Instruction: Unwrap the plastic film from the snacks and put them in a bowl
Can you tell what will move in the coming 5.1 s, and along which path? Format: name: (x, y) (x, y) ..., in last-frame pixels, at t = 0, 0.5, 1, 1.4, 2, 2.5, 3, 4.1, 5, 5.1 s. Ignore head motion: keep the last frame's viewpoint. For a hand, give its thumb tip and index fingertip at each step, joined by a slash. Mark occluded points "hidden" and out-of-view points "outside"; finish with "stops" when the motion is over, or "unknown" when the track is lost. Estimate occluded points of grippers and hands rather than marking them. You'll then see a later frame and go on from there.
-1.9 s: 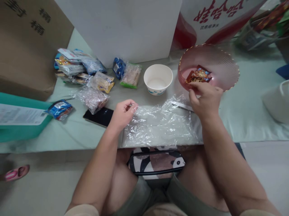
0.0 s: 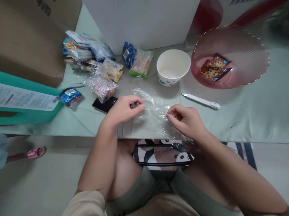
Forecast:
clear plastic film: (157, 114) (151, 115) (151, 123) (154, 118) (161, 110) (171, 108) (176, 108) (161, 139) (172, 116) (176, 112)
left hand: (144, 104)/(140, 108) (137, 125)/(128, 131) (138, 105)/(139, 101) (135, 93)/(128, 94) (140, 97)/(134, 91) (135, 89)/(133, 88) (127, 85)/(130, 88) (140, 112)/(142, 91) (160, 100)/(158, 101) (158, 98)/(156, 99)
right hand: (168, 116)/(169, 118) (164, 119)/(165, 120) (169, 138)/(170, 138) (198, 122)/(197, 102) (193, 97)/(193, 97) (210, 90)/(209, 96) unknown

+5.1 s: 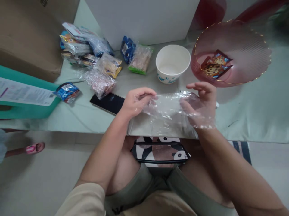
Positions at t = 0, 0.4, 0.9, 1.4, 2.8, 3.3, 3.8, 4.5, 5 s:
clear plastic film: (174, 109) (173, 118) (165, 110) (164, 106) (163, 103) (169, 108) (162, 99) (170, 101) (169, 105)
left hand: (156, 95)/(154, 95) (152, 100)/(150, 97) (145, 94)/(146, 94) (150, 98)/(147, 83) (159, 106)/(154, 103) (153, 101)/(152, 98) (151, 98)/(148, 90) (165, 107)/(165, 98) (164, 107)/(164, 100)
right hand: (181, 100)/(186, 93) (179, 99)/(183, 97) (186, 98)/(189, 93) (174, 101)/(187, 84) (168, 105)/(172, 106) (184, 97)/(184, 99) (176, 103)/(180, 95) (169, 106)/(171, 107) (170, 106)/(170, 102)

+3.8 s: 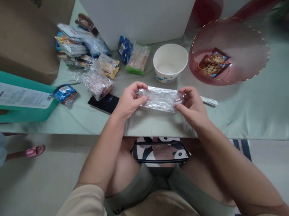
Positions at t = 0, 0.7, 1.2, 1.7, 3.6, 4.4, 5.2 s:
clear plastic film: (161, 99) (168, 101) (167, 105) (164, 106) hidden hidden hidden
green-edged cracker packets: (138, 59) (138, 59) (138, 59) (138, 59) (138, 59) hidden (158, 99)
clear plastic film: (139, 58) (139, 58) (139, 58) (139, 58) (139, 58) hidden (158, 101)
left hand: (149, 99)/(147, 91) (163, 107)/(164, 98) (162, 108)/(163, 100) (161, 109)/(158, 102) (145, 104)/(142, 101) (138, 96)/(136, 97) (152, 113)/(158, 100)
right hand: (175, 103)/(178, 95) (167, 106)/(170, 107) (169, 106)/(169, 102) (166, 108)/(172, 100) (165, 70)/(165, 70) unknown

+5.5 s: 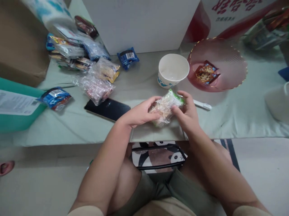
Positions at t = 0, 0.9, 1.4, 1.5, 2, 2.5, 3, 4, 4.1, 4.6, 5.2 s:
green-edged cracker packets: (166, 107) (162, 94) (167, 95) (167, 94) (140, 79) (161, 100) (160, 108) (163, 111) (163, 110) (166, 109) (165, 110)
clear plastic film: (165, 109) (161, 96) (166, 97) (166, 96) (139, 79) (161, 101) (159, 107) (158, 111) (158, 110) (158, 108) (166, 118)
white utility knife: (200, 104) (189, 99) (177, 105) (176, 105) (163, 115) (182, 100) (189, 103) stops
left hand: (162, 118)/(165, 99) (164, 110)/(162, 97) (166, 114)/(168, 102) (166, 113)/(167, 100) (153, 103)/(137, 84) (168, 117)/(160, 100) (156, 107)/(157, 100) (144, 97)/(144, 99) (144, 95)/(143, 96) (132, 91)/(132, 93) (148, 105)/(146, 101)
right hand: (171, 106)/(176, 92) (186, 102)/(184, 99) (177, 107)/(174, 116) (174, 109)/(172, 118) (164, 118)/(167, 128) (182, 102)/(179, 99) (170, 114)/(162, 106) (177, 111)/(174, 102) (178, 110)/(175, 102) (189, 109)/(185, 111) (169, 143)/(170, 148)

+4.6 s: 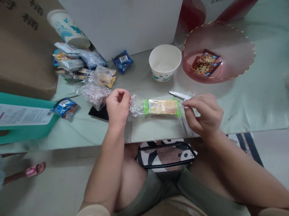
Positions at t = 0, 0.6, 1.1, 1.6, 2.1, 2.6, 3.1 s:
clear plastic film: (156, 107) (165, 116) (165, 117) (167, 117) (168, 117) (153, 120) (152, 120)
left hand: (128, 93)/(127, 95) (144, 105)/(143, 101) (144, 105)/(142, 107) (148, 111)/(147, 105) (152, 115)/(149, 105) (133, 100)/(131, 95) (137, 107)/(142, 102)
right hand: (185, 106)/(181, 109) (169, 142)/(170, 147) (165, 142)/(166, 145) (158, 146)/(158, 144) (157, 148)/(157, 147) (158, 153)/(160, 153) (165, 120)/(161, 121)

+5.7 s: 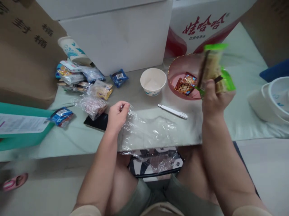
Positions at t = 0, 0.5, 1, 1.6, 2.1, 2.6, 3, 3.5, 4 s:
clear plastic film: (149, 133) (150, 130) (143, 132) (146, 131) (149, 123) (150, 116) (149, 113) (134, 116) (129, 107)
left hand: (128, 104)/(129, 107) (131, 105)/(132, 108) (128, 103)/(130, 106) (112, 101)/(115, 104) (127, 110)/(127, 105) (122, 100)/(122, 106) (120, 102)/(121, 107) (91, 95)/(98, 100) (88, 94)/(97, 100)

